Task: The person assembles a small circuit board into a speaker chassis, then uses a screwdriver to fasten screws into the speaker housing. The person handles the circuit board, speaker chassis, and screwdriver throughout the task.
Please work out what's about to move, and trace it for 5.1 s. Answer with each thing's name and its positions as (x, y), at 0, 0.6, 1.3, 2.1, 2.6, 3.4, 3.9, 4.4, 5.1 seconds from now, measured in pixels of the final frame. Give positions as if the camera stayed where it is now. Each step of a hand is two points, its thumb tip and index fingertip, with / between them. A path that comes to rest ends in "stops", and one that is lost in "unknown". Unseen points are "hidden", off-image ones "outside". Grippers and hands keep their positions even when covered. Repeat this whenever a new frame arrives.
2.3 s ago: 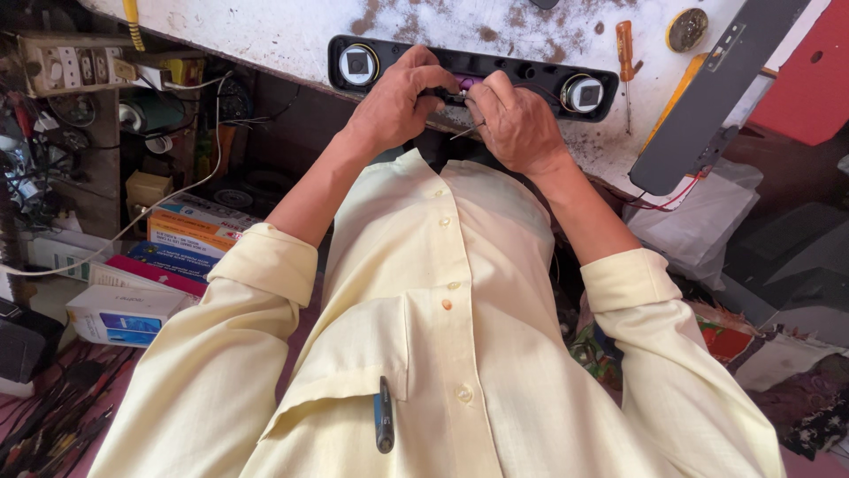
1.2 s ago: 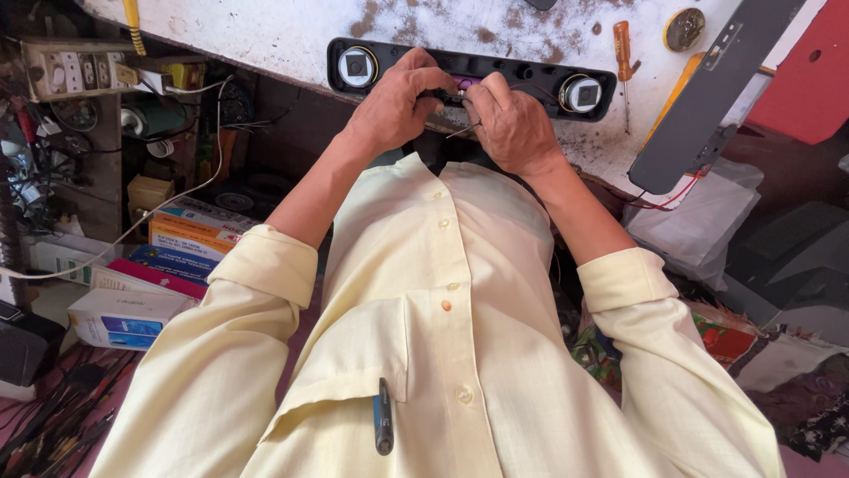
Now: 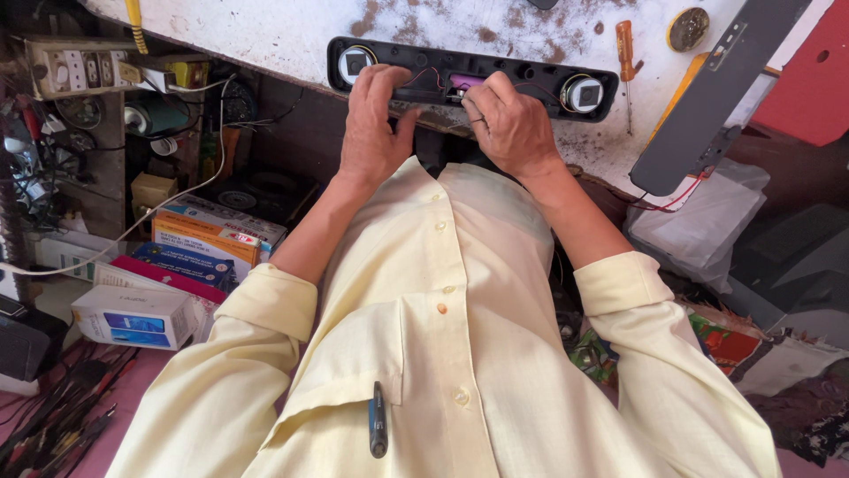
black speaker chassis with two drivers: (472, 78) (462, 76) (461, 86) (462, 95) (466, 81) stops
small circuit board with ports: (455, 96) (466, 95) (462, 102) (464, 111) (468, 97) stops
small thin amber screwdriver: (478, 122) (535, 119) (525, 106) (526, 117) (532, 127) (540, 92) (529, 122) (513, 121) (526, 119)
left hand: (414, 111)/(406, 72) (441, 94)/(440, 84) (435, 98)/(439, 87) (436, 107)/(441, 97) (422, 98)/(456, 57) (419, 104)/(437, 83) (416, 105)/(429, 88) (418, 105)/(425, 95) (416, 110)/(425, 94)
right hand: (466, 106)/(471, 99) (513, 102)/(515, 102) (489, 102)/(492, 106) (490, 111)/(494, 114) (519, 123)/(523, 108) (544, 108)/(540, 91) (524, 118)/(526, 113) (497, 105)/(501, 98) (509, 104)/(506, 96)

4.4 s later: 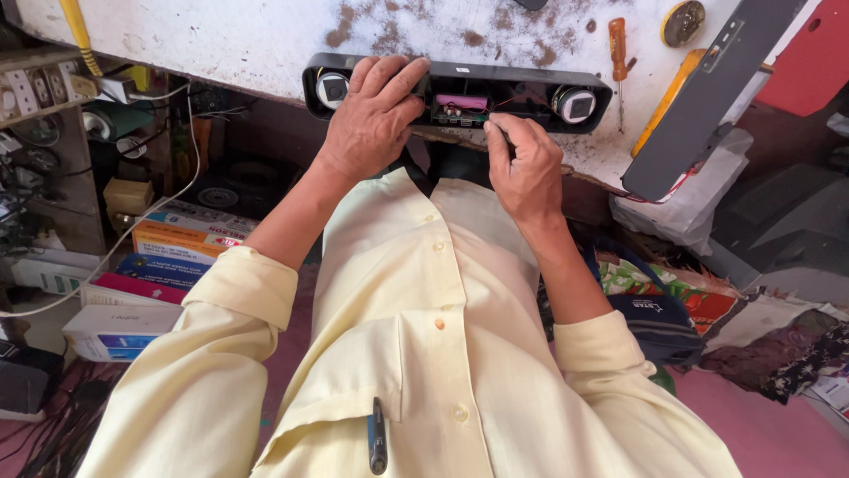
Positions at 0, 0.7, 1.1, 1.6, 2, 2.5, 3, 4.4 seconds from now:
narrow dark speaker cover panel: (714, 90) (714, 90) (714, 90) (714, 90) (714, 90) (714, 90) (714, 90) (778, 101)
wide dark grey speaker cover panel: (522, 4) (522, 4) (522, 4) (522, 4) outside outside outside (533, 58)
small thin amber screwdriver: (507, 138) (519, 132) (554, 121) (553, 18) (563, 39) (574, 63) hidden hidden
left hand: (406, 120)/(413, 109) (404, 124)/(413, 108) (403, 122)/(423, 95) (415, 132)/(421, 78) (394, 102)/(373, 47) outside outside (409, 38)/(402, 20)
right hand: (490, 123)/(494, 115) (501, 118)/(497, 108) (573, 122)/(579, 116) (546, 17)/(545, 1) (509, 29)/outside (533, 99)/(548, 52) (520, 32)/outside (660, 140)/(736, 122)

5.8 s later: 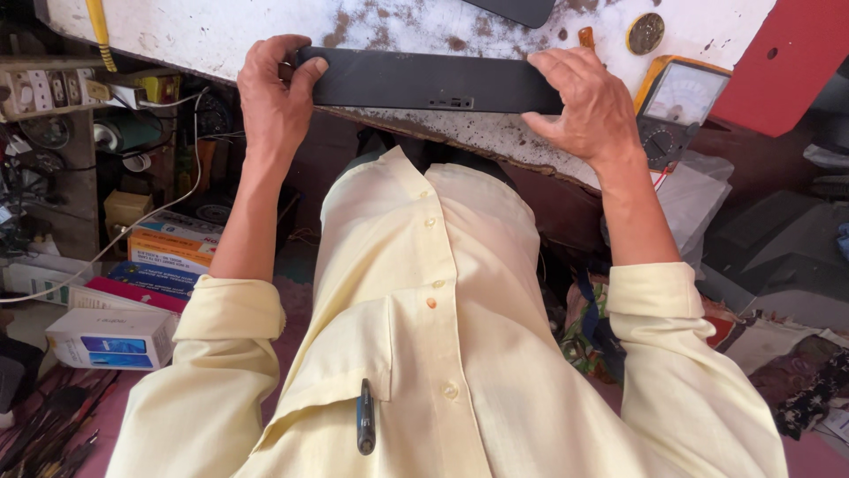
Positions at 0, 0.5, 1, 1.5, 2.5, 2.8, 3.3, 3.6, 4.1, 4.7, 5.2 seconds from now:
black speaker chassis with two drivers: hidden hidden hidden hidden hidden (437, 100) (433, 116) (431, 89) (424, 82) stops
narrow dark speaker cover panel: (431, 81) (433, 79) (433, 76) (432, 71) (444, 78) (438, 64) (432, 91) (431, 57) hidden hidden hidden
left hand: (320, 60)/(305, 43) (322, 64)/(305, 46) (323, 66)/(303, 44) (321, 63)/(288, 18) (337, 81)/(299, 34) (323, 61)/(300, 47) (315, 69)/(298, 77) (306, 37)/(297, 62) (305, 48)/(277, 65) (220, 23)/(209, 12) outside
right hand: (528, 114)/(534, 61) (530, 112)/(535, 56) (528, 112)/(534, 55) (523, 109)/(533, 52) (551, 91)/(574, 75) (576, 81)/(571, 70) (554, 64)/(562, 128) (567, 50)/(567, 93) (570, 53)/(559, 96) (395, 20)/(378, 4) (448, 34)/(451, 15)

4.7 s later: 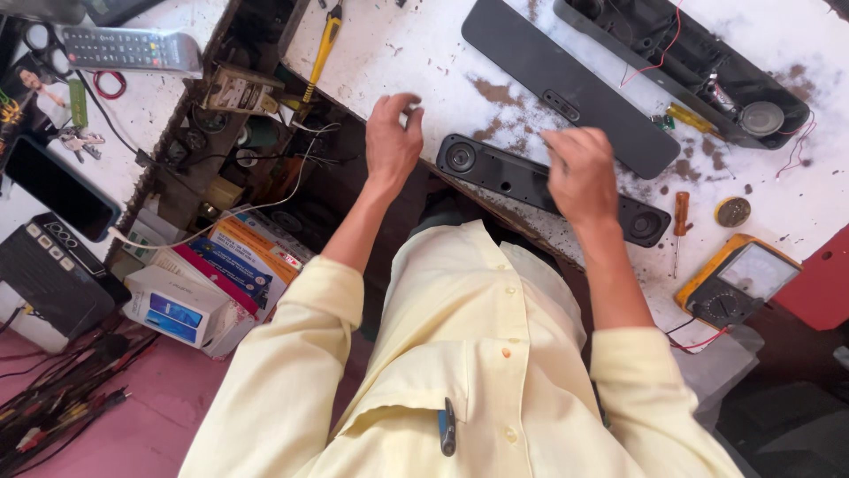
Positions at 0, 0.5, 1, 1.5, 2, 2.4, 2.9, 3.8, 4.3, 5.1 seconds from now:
black speaker chassis with two drivers: (544, 187) (544, 187) (544, 187) (541, 189) (548, 197) (562, 198) (555, 198) (605, 219) stops
large orange-handled screwdriver: (679, 224) (679, 224) (679, 224) (751, 266) (778, 303) (754, 260) (696, 230) (707, 229) (711, 239) (717, 241)
left hand: (420, 110)/(415, 100) (449, 80)/(452, 84) (585, 164)/(587, 166) (658, 211)/(663, 211) (651, 210)/(656, 210) (629, 210)/(642, 196) (639, 225)/(656, 201) (560, 207)/(576, 194) (424, 172)/(411, 146) (410, 91)/(406, 85)
right hand: (552, 149)/(545, 136) (589, 171)/(596, 159) (693, 249)/(717, 240) (717, 263)/(725, 259) (746, 290)/(748, 284) (723, 249)/(738, 240) (665, 217)/(717, 204) (684, 226)/(706, 246) (711, 222)/(731, 263) (725, 237)/(740, 263)

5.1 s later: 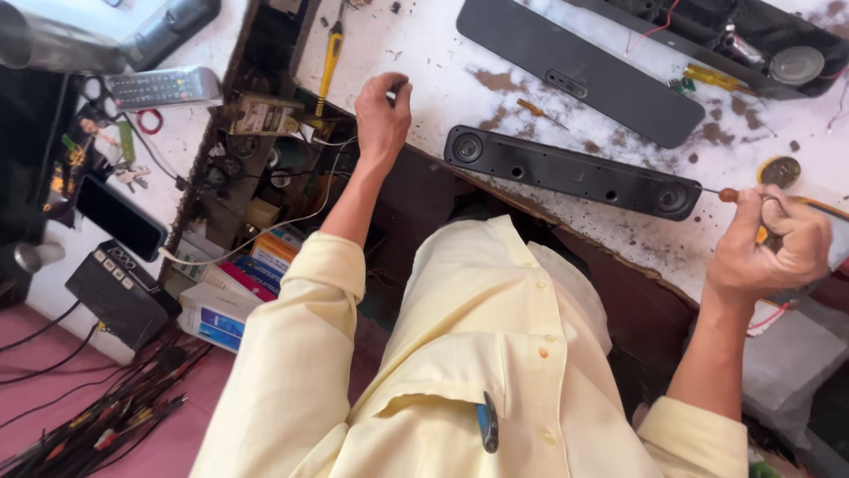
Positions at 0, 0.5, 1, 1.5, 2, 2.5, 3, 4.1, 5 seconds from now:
black speaker chassis with two drivers: (572, 174) (572, 174) (572, 174) (611, 181) (600, 185) (603, 178) (594, 181) (567, 172) (567, 172)
large orange-handled screwdriver: (732, 195) (750, 206) (758, 204) (727, 199) (729, 200) (762, 200) (764, 201) (780, 262) (785, 283)
left hand: (407, 86)/(403, 80) (438, 73)/(443, 68) (514, 141)/(523, 131) (556, 182)/(569, 171) (549, 184)/(560, 177) (553, 181)/(574, 169) (560, 177)/(568, 171) (643, 195)/(648, 195) (669, 211)/(675, 213)
right hand: (751, 195)/(770, 220) (769, 208)/(780, 226) (736, 193)/(771, 227) (735, 185)/(763, 224) (725, 190)/(752, 220) (747, 196)/(773, 216) (748, 195)/(772, 211) (762, 257)/(787, 251) (761, 270)/(791, 275)

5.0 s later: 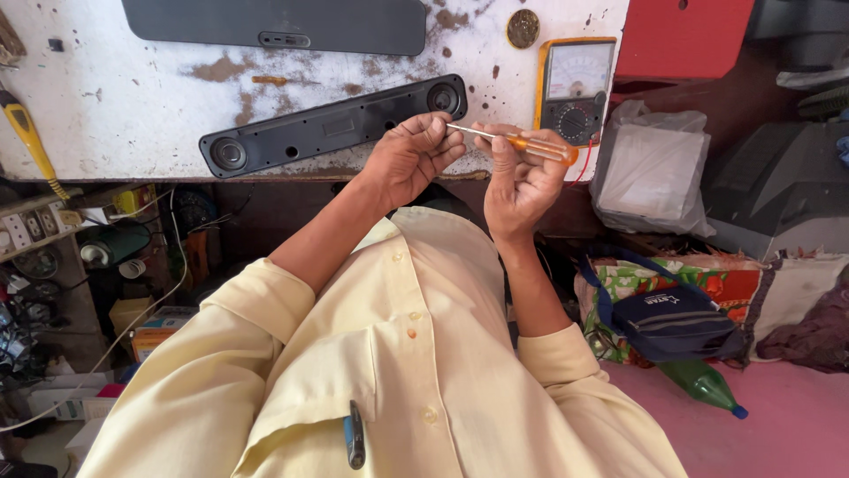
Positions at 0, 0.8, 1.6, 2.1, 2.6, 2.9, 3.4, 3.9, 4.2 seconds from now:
large orange-handled screwdriver: (524, 143) (516, 141) (482, 126) stops
left hand: (437, 120)/(445, 119) (425, 142)/(428, 132) (445, 146)/(447, 118) (462, 126)/(464, 124) (413, 150)/(410, 113) (358, 172)/(328, 112) (321, 170)/(293, 114) stops
right hand: (502, 141)/(525, 134) (496, 137)/(514, 130) (458, 125)/(478, 115) (477, 133)/(483, 116) (472, 127)/(496, 144) (468, 128)/(497, 143) (465, 130)/(495, 145) (474, 127)/(494, 139) (474, 132)/(494, 141)

